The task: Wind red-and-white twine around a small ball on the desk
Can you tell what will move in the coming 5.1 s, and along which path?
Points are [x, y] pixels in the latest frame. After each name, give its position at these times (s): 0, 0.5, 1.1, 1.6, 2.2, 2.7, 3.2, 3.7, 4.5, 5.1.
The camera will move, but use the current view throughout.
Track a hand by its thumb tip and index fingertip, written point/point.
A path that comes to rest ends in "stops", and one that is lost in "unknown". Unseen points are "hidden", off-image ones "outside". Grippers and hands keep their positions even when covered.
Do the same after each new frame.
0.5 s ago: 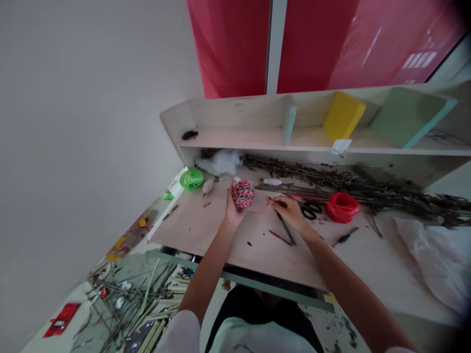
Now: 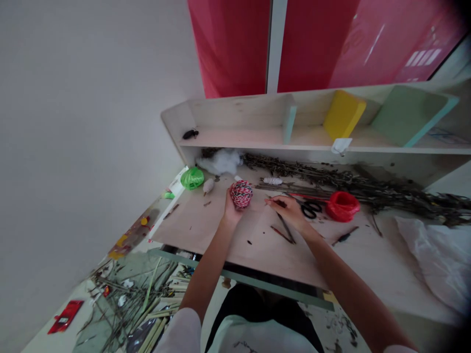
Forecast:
red-and-white twine ball: [241, 194] [249, 196] [252, 199] [264, 203] [268, 207] [272, 212] [268, 210] [269, 209] [271, 218] [271, 219]
left hand: [233, 184]/[242, 186] [243, 185]/[242, 187] [260, 194]/[252, 188] [274, 214]/[266, 190] [277, 222]/[273, 197] [277, 224]/[273, 199] [269, 205]/[269, 196] [261, 199]/[268, 193] [267, 212]/[275, 198] [267, 209]/[277, 202]
right hand: [267, 203]/[268, 207] [266, 206]/[267, 209] [273, 200]/[275, 204] [278, 195]/[283, 201] [277, 193]/[280, 197] [278, 193]/[279, 197] [275, 194]/[276, 198] [272, 196]/[271, 200] [278, 192]/[279, 197] [279, 191]/[278, 197]

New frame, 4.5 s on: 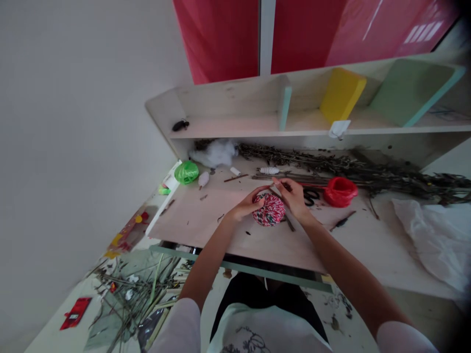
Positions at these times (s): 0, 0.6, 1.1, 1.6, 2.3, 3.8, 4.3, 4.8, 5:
red-and-white twine ball: [269, 208] [269, 209] [247, 185] [236, 181] [243, 185] [265, 214] [249, 191] [240, 185] [239, 182]
left hand: [263, 203]/[272, 188] [263, 199]/[274, 191] [234, 173]/[249, 174] [223, 176]/[240, 173] [240, 175]/[237, 177] [265, 197]/[272, 205] [235, 174]/[253, 180] [226, 174]/[236, 172] [226, 175]/[231, 175]
right hand: [275, 182]/[275, 186] [275, 181]/[275, 186] [268, 185]/[270, 190] [262, 192]/[264, 198] [259, 198]/[261, 200] [278, 183]/[279, 185] [265, 188]/[267, 193] [260, 195]/[262, 199] [256, 202]/[258, 205]

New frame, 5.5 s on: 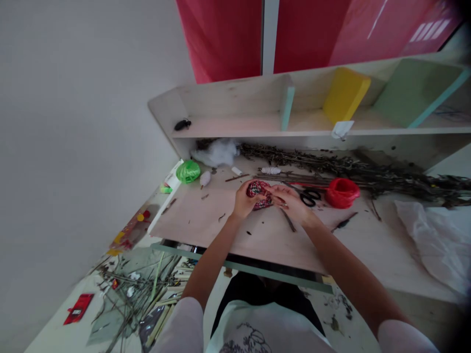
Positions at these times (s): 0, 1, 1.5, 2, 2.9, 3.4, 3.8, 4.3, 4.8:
red-and-white twine ball: [258, 194] [264, 206] [259, 194] [240, 183] [243, 182] [246, 184] [255, 189] [260, 193] [266, 205]
left hand: [268, 195]/[259, 182] [269, 197]/[269, 195] [254, 182]/[258, 181] [230, 173]/[243, 173] [239, 175]/[240, 172] [249, 179]/[242, 178] [264, 192]/[253, 179] [268, 196]/[260, 183] [267, 197]/[271, 197]

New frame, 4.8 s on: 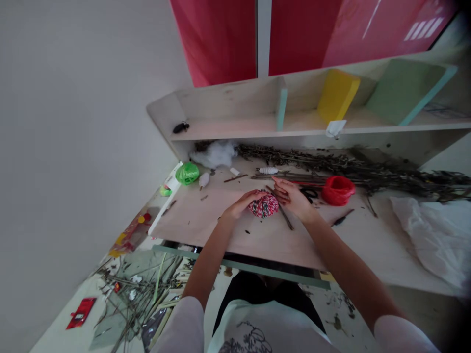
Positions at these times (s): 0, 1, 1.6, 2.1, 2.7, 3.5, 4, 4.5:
red-and-white twine ball: [263, 204] [229, 180] [231, 181] [241, 185] [258, 196] [263, 202] [260, 199] [253, 189]
left hand: [264, 196]/[268, 196] [218, 177]/[232, 174] [217, 176]/[231, 174] [237, 177]/[236, 177] [260, 188]/[258, 182] [267, 198]/[266, 187] [264, 196]/[263, 186] [245, 180]/[250, 178]
right hand: [275, 184]/[274, 183] [267, 191]/[272, 192] [260, 198]/[262, 201] [252, 208]/[255, 211] [275, 183]/[274, 183] [269, 188]/[271, 191] [271, 185]/[274, 188] [266, 189]/[268, 193]

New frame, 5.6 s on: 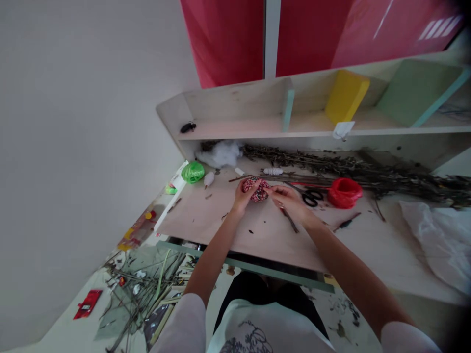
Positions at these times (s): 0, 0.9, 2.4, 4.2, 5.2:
red-and-white twine ball: [255, 189] [267, 201] [264, 194] hidden [276, 185]
left hand: [259, 183]/[254, 179] [268, 195]/[270, 190] [254, 181]/[265, 185] unknown
right hand: [267, 191]/[269, 196] [278, 185]/[280, 187] [273, 185]/[277, 191] [275, 190]/[274, 194] [292, 174]/[291, 177]

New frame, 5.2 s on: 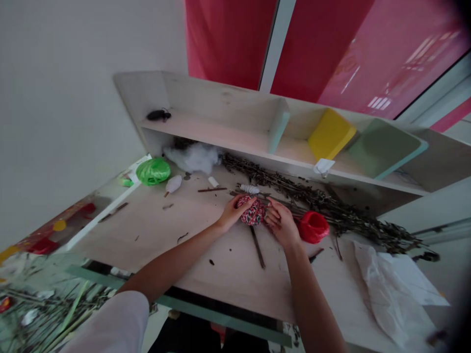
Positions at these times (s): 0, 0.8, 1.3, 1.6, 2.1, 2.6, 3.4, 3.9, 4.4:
red-and-white twine ball: [251, 210] [252, 219] [242, 204] [237, 195] [240, 195] [248, 200] [247, 202] [250, 204] [253, 210]
left hand: [254, 201]/[252, 198] [255, 209]/[258, 206] [236, 190]/[245, 194] [226, 185]/[242, 187] [230, 185]/[243, 187] [242, 190]/[247, 189] [249, 197]/[247, 195] [252, 199]/[249, 195] [259, 210]/[254, 197]
right hand: [271, 202]/[269, 205] [271, 201]/[270, 202] [261, 204]/[259, 208] [256, 207]/[255, 212] [247, 214]/[246, 218] [243, 217]/[243, 221] [254, 209]/[254, 215] [264, 204]/[262, 211] [269, 202]/[269, 207]

